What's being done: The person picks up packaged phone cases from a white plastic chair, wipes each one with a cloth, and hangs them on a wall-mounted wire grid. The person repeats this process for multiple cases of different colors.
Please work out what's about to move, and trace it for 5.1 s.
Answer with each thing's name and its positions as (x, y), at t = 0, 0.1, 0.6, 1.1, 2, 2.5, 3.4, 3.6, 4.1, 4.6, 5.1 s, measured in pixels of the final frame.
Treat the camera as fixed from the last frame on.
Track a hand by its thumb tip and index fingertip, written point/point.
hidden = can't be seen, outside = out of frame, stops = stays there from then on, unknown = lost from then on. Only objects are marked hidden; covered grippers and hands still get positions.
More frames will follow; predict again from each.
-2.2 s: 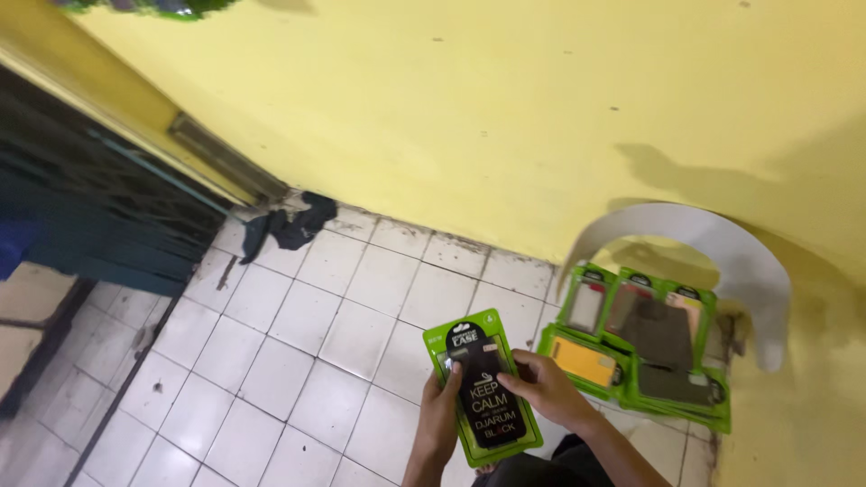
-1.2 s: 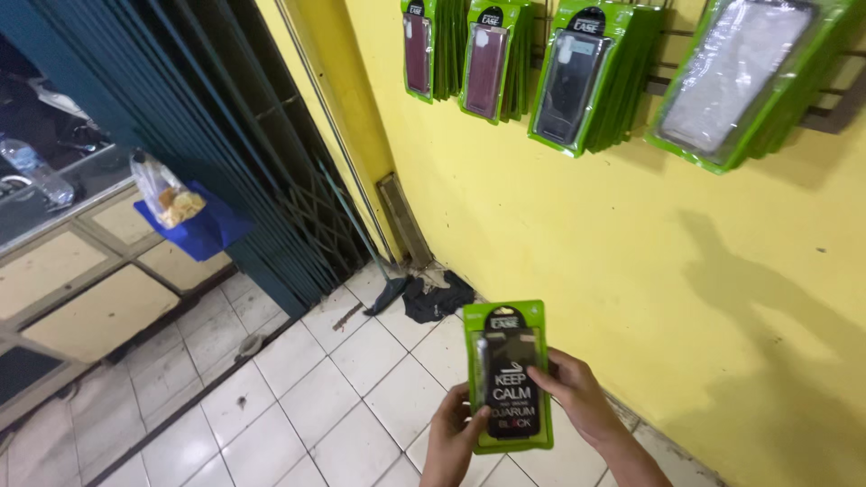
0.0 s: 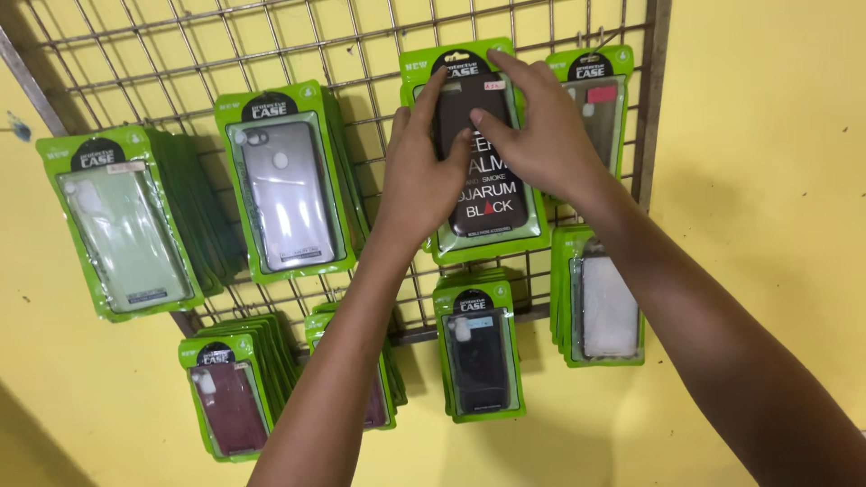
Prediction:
packaged black Keep Calm phone case: (474, 152) (470, 153) (471, 135) (451, 145) hidden hidden hidden hidden hidden hidden hidden
left hand: (464, 139)/(437, 66) (460, 134)/(427, 70) (469, 150)/(441, 78) (554, 404)/(537, 356) outside outside outside outside outside outside outside
right hand: (475, 117)/(491, 47) (472, 118)/(489, 56) (479, 136)/(496, 57) (604, 398)/(607, 334) outside outside outside outside outside outside outside

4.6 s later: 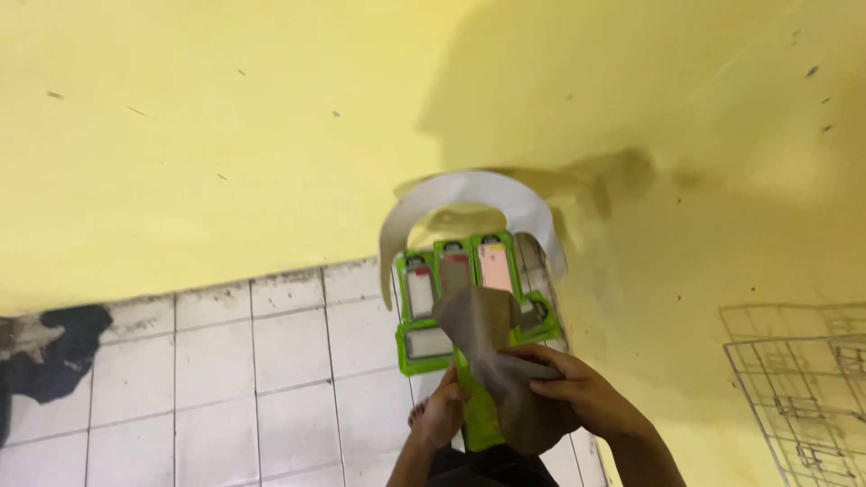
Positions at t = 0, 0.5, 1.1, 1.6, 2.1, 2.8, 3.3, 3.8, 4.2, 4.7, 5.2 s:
packaged orange phone case: (476, 399) (429, 355) (439, 365) (436, 399) (443, 432) (388, 384) (402, 398) (388, 388) (415, 377) (435, 435) (384, 382)
gray-brown wiping cloth: (507, 368) (580, 475) (457, 409) (550, 374) (418, 393) (418, 476) (443, 459) (408, 472) (469, 416) (436, 410) (383, 480)
left hand: (463, 392)/(471, 355) (415, 360)/(423, 336) (436, 375)/(463, 349) (404, 385)/(443, 369) (394, 389)/(448, 361) (334, 379)/(392, 340) (357, 390)/(416, 350) (357, 388)/(405, 351) (401, 380)/(387, 331) (406, 407)/(439, 367) (346, 393)/(385, 355)
right hand: (538, 391)/(514, 360) (631, 442)/(592, 392) (458, 397)/(485, 330) (599, 358)/(582, 335) (389, 359)/(374, 305) (420, 460)/(400, 416) (470, 450)/(424, 384) (407, 478)/(384, 411) (472, 407)/(481, 362) (415, 415)/(424, 349) outside/(391, 423)

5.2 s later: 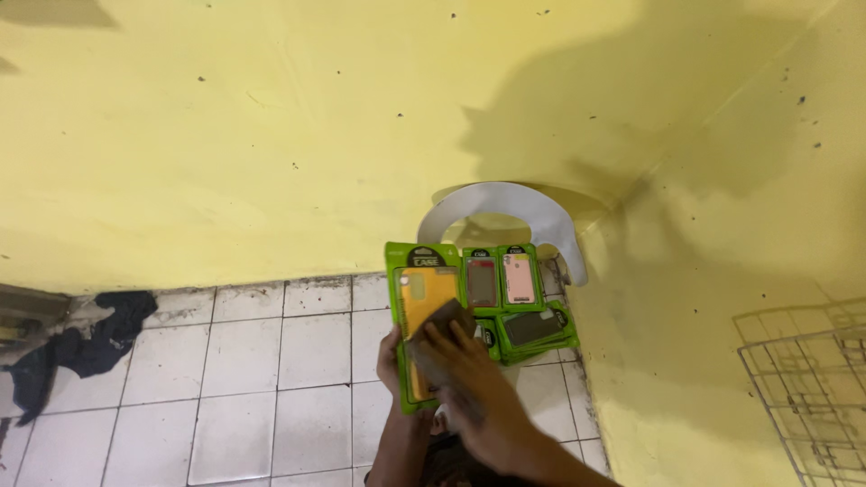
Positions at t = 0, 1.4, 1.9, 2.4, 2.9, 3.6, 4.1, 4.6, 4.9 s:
packaged orange phone case: (428, 325) (483, 334) (467, 366) (377, 391) (188, 451) (38, 355) outside hidden outside
gray-brown wiping cloth: (444, 349) (507, 319) (508, 310) (536, 336) stops
left hand: (396, 329)/(429, 304) (471, 325)/(463, 324) (459, 356)/(454, 356) (365, 402)/(330, 410) (188, 456)/(204, 431) (48, 362)/(72, 345) outside unknown
right hand: (442, 398)/(440, 338) (519, 290)/(517, 288) (516, 306)/(527, 293) (379, 381)/(381, 381) (191, 438)/(167, 415) (11, 305)/outside outside unknown

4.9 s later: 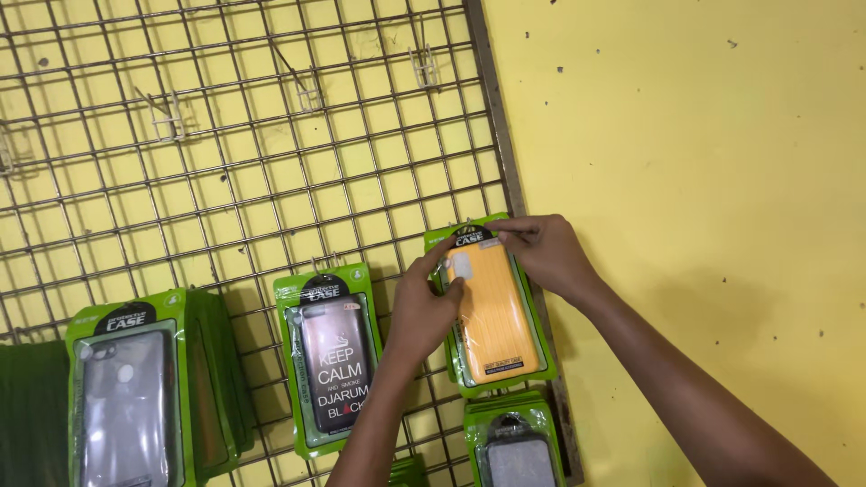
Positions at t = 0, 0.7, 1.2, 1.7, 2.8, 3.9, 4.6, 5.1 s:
packaged orange phone case: (489, 306) (463, 337) hidden hidden hidden hidden hidden hidden
left hand: (458, 285)/(447, 240) (518, 446)/(486, 388) outside outside outside outside outside outside
right hand: (502, 236)/(490, 229) (597, 408)/(584, 377) outside unknown

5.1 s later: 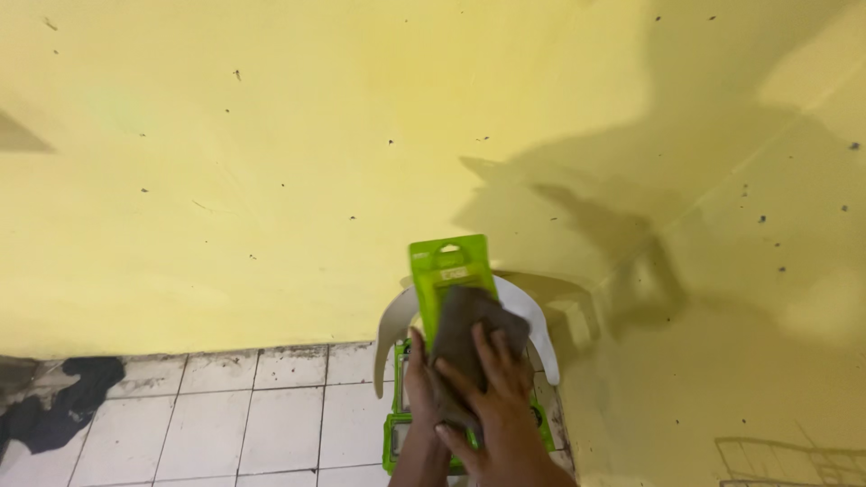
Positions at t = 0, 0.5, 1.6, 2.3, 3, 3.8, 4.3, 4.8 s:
packaged red-edged gray phone case: (455, 304) (451, 327) (447, 336) (417, 413) (420, 445) outside outside outside
gray-brown wiping cloth: (474, 345) (595, 325) (516, 361) (472, 407) (459, 378) hidden hidden hidden
left hand: (411, 330)/(465, 308) (442, 350)/(435, 318) (416, 328)/(449, 316) (385, 386)/(407, 383) (387, 416)/(411, 419) outside outside outside
right hand: (450, 425)/(448, 369) (617, 339)/(589, 311) (520, 366)/(517, 381) (474, 385)/(473, 379) (461, 386)/(458, 381) outside outside outside

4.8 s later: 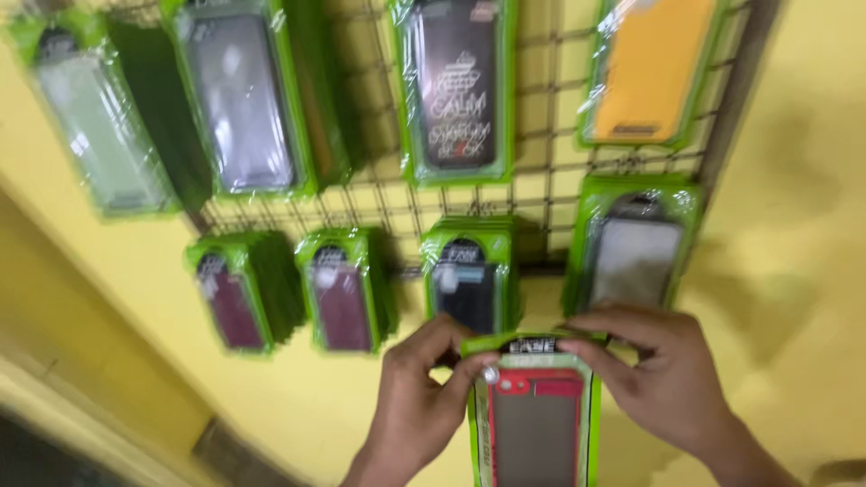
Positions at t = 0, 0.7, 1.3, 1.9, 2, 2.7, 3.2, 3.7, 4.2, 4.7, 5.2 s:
packaged red-edged gray phone case: (533, 426) (543, 72) (555, 85) (417, 59) hidden hidden hidden hidden hidden hidden hidden
left hand: (490, 352)/(467, 352) outside (513, 6)/outside (640, 375)/(635, 344) (711, 449)/(712, 433) outside outside outside outside outside outside
right hand: (571, 343)/(574, 323) outside outside (855, 394)/(831, 383) outside outside outside outside outside outside outside

